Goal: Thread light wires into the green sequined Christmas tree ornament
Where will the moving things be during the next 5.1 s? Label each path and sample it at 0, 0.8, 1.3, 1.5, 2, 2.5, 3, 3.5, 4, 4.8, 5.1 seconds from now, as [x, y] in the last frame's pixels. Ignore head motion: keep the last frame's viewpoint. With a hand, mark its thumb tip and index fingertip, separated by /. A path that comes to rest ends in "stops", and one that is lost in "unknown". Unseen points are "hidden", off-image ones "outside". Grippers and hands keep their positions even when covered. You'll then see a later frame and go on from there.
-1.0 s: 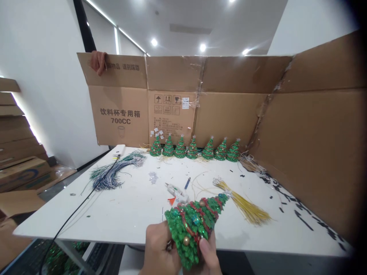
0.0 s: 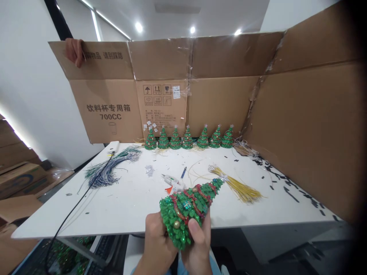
green sequined Christmas tree: [186, 209] [185, 208] [186, 210] [186, 212] [189, 218] [188, 217] [186, 213] [184, 212] [185, 204] [193, 202] [191, 204]
left hand: [185, 218]/[185, 228] [184, 218]/[182, 231] [185, 220]/[186, 231] [187, 224]/[188, 231] [181, 225]/[174, 220] [184, 227]/[184, 229] [179, 223]/[173, 244] [176, 222]/[168, 248] [177, 212]/[173, 227] [187, 214]/[187, 213] [190, 213]/[190, 207]
right hand: [193, 213]/[204, 190] [192, 213]/[202, 190] [197, 217]/[204, 193] [197, 219]/[205, 194] [184, 230]/[214, 202] [192, 228]/[211, 200] [200, 218]/[200, 190] [199, 217]/[194, 189] [199, 209]/[198, 185] [203, 206]/[210, 188] [200, 207]/[209, 188]

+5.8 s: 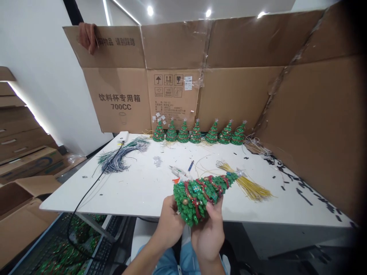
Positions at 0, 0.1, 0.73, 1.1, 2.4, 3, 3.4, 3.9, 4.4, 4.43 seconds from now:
left hand: [200, 208]/[201, 206] [199, 207]/[200, 203] [198, 206]/[199, 207] [196, 204]/[197, 203] [195, 204]/[195, 200] [198, 206]/[197, 206] [194, 202]/[196, 206] [194, 201]/[197, 203] [192, 200]/[195, 205] [192, 200]/[196, 206]

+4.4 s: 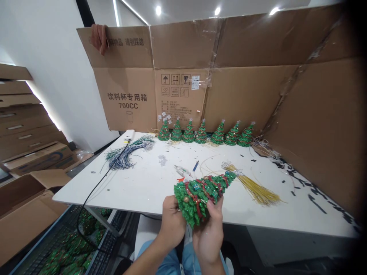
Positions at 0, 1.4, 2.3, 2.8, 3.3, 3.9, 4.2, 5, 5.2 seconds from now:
green sequined Christmas tree: [200, 196] [155, 170] [143, 168] [151, 171] stops
white hot glue gun: [185, 173] [185, 173] [202, 170] [193, 179] [186, 188] [187, 187] [186, 188] stops
left hand: [198, 200]/[201, 206] [150, 168]/[150, 175] [139, 164]/[136, 174] [140, 164]/[141, 176] [149, 171]/[143, 191] [154, 180]/[154, 194] [155, 181]/[153, 197] stops
right hand: [209, 197]/[216, 182] [193, 187]/[193, 185] [200, 184]/[206, 183] [194, 186]/[190, 191] [185, 194]/[179, 199] stops

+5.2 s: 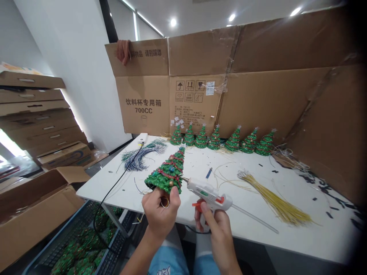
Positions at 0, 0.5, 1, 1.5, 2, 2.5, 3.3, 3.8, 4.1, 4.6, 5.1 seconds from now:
white hot glue gun: [209, 196] [209, 197] [209, 194] [209, 194] [208, 194] [209, 194] [209, 194] [208, 194] [209, 194] [208, 193] [215, 193]
right hand: [203, 201]/[195, 205] [204, 202]/[196, 207] [204, 201]/[196, 206] [204, 201]/[195, 205] [204, 201]/[196, 205] [204, 199]/[197, 205] [204, 199]/[197, 206] [204, 199]/[197, 207] [204, 199]/[197, 207] [204, 199]/[197, 206] [209, 198]/[202, 206]

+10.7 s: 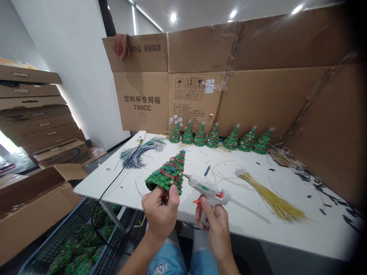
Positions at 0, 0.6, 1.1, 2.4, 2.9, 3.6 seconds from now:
green sequined Christmas tree: [169, 175] [169, 175] [169, 176] [210, 198] [213, 201] [211, 204]
white hot glue gun: [209, 191] [212, 191] [207, 192] hidden [207, 180] [207, 180]
left hand: [173, 185]/[171, 202] [171, 184]/[170, 200] [167, 180]/[164, 201] [201, 208]/[200, 219] [203, 207]/[202, 222] [201, 209]/[190, 218]
right hand: [202, 197]/[196, 208] [206, 196]/[199, 202] [204, 193]/[200, 196] [226, 198]/[211, 188] [228, 202]/[217, 196] [224, 210]/[214, 197]

